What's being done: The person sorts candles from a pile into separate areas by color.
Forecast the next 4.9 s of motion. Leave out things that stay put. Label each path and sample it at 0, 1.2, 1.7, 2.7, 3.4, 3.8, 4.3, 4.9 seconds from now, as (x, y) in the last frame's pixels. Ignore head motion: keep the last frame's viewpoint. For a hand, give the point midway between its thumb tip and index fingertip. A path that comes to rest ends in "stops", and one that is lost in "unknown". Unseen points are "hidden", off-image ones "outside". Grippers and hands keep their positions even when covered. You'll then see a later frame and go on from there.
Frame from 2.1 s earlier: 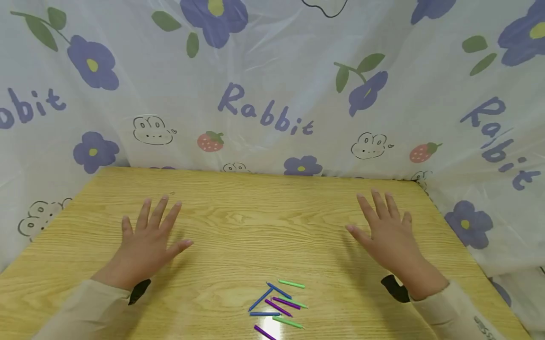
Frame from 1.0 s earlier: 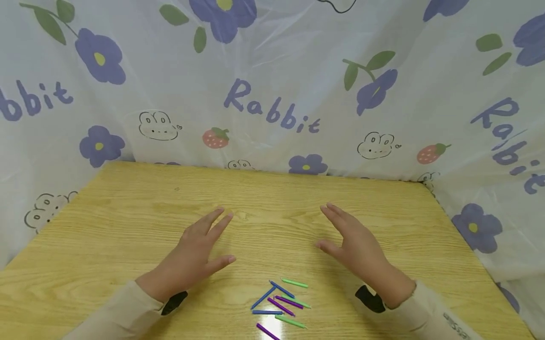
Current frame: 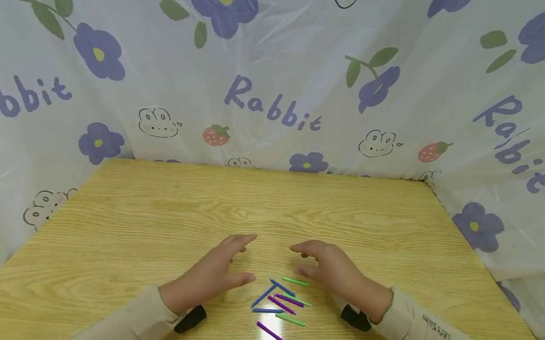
blue candle: (284, 288) (284, 288) (284, 288) (279, 284) (279, 283) (281, 271) (289, 248) (293, 230)
left hand: (249, 253) (259, 284) (259, 290) stops
right hand: (285, 257) (278, 282) (275, 284) (275, 285) (276, 285) (278, 272) (286, 248) (287, 230)

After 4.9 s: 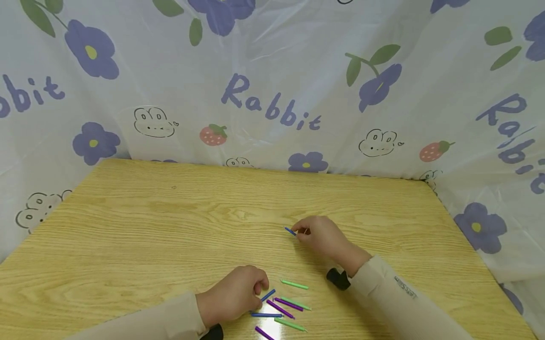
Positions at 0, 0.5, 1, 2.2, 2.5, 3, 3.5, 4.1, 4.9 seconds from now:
blue candle: (292, 232) (290, 220) (288, 215) stops
right hand: (286, 232) (284, 220) (283, 215) (279, 210) stops

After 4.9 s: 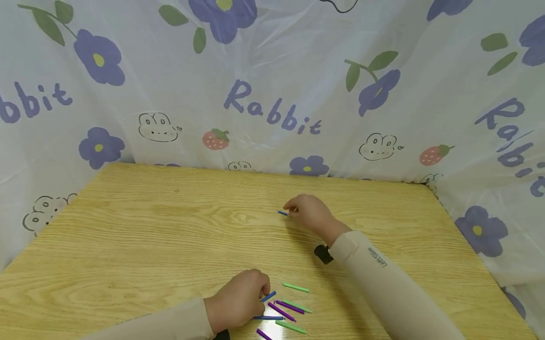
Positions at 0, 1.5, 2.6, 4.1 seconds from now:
blue candle: (268, 297) (268, 296) (268, 288) (271, 257)
left hand: (255, 302) (254, 299) (255, 291) (258, 259)
right hand: (279, 211) (279, 262) (268, 307) (263, 311)

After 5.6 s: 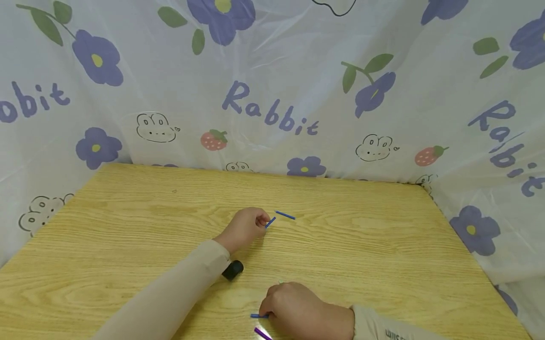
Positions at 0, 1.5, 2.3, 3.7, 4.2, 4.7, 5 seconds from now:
blue candle: (270, 223) (279, 212) (281, 216) (287, 219) (287, 219) (282, 219) (282, 219)
left hand: (261, 225) (269, 214) (270, 216) (275, 214) (276, 214) (276, 212) (266, 213)

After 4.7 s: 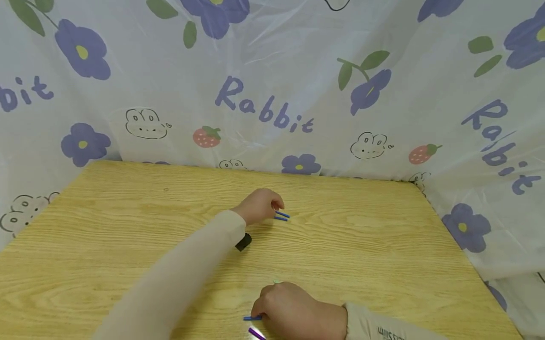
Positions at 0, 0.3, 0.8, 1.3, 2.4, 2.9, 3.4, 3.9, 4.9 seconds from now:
left hand: (270, 211) (261, 212) (253, 216) (247, 225) (247, 285) (249, 305) (249, 323) (247, 338) (249, 333)

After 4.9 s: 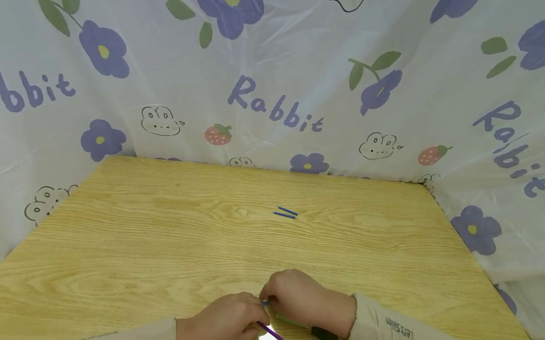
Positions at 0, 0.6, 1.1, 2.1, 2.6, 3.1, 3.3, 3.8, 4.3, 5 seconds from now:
blue candle: (266, 302) (266, 281) (274, 263) (282, 233) (282, 227) (284, 223) (284, 222) (282, 221) stops
right hand: (258, 297) (266, 279) (271, 263) (278, 234) (279, 227) (280, 223) (280, 221) (279, 219) stops

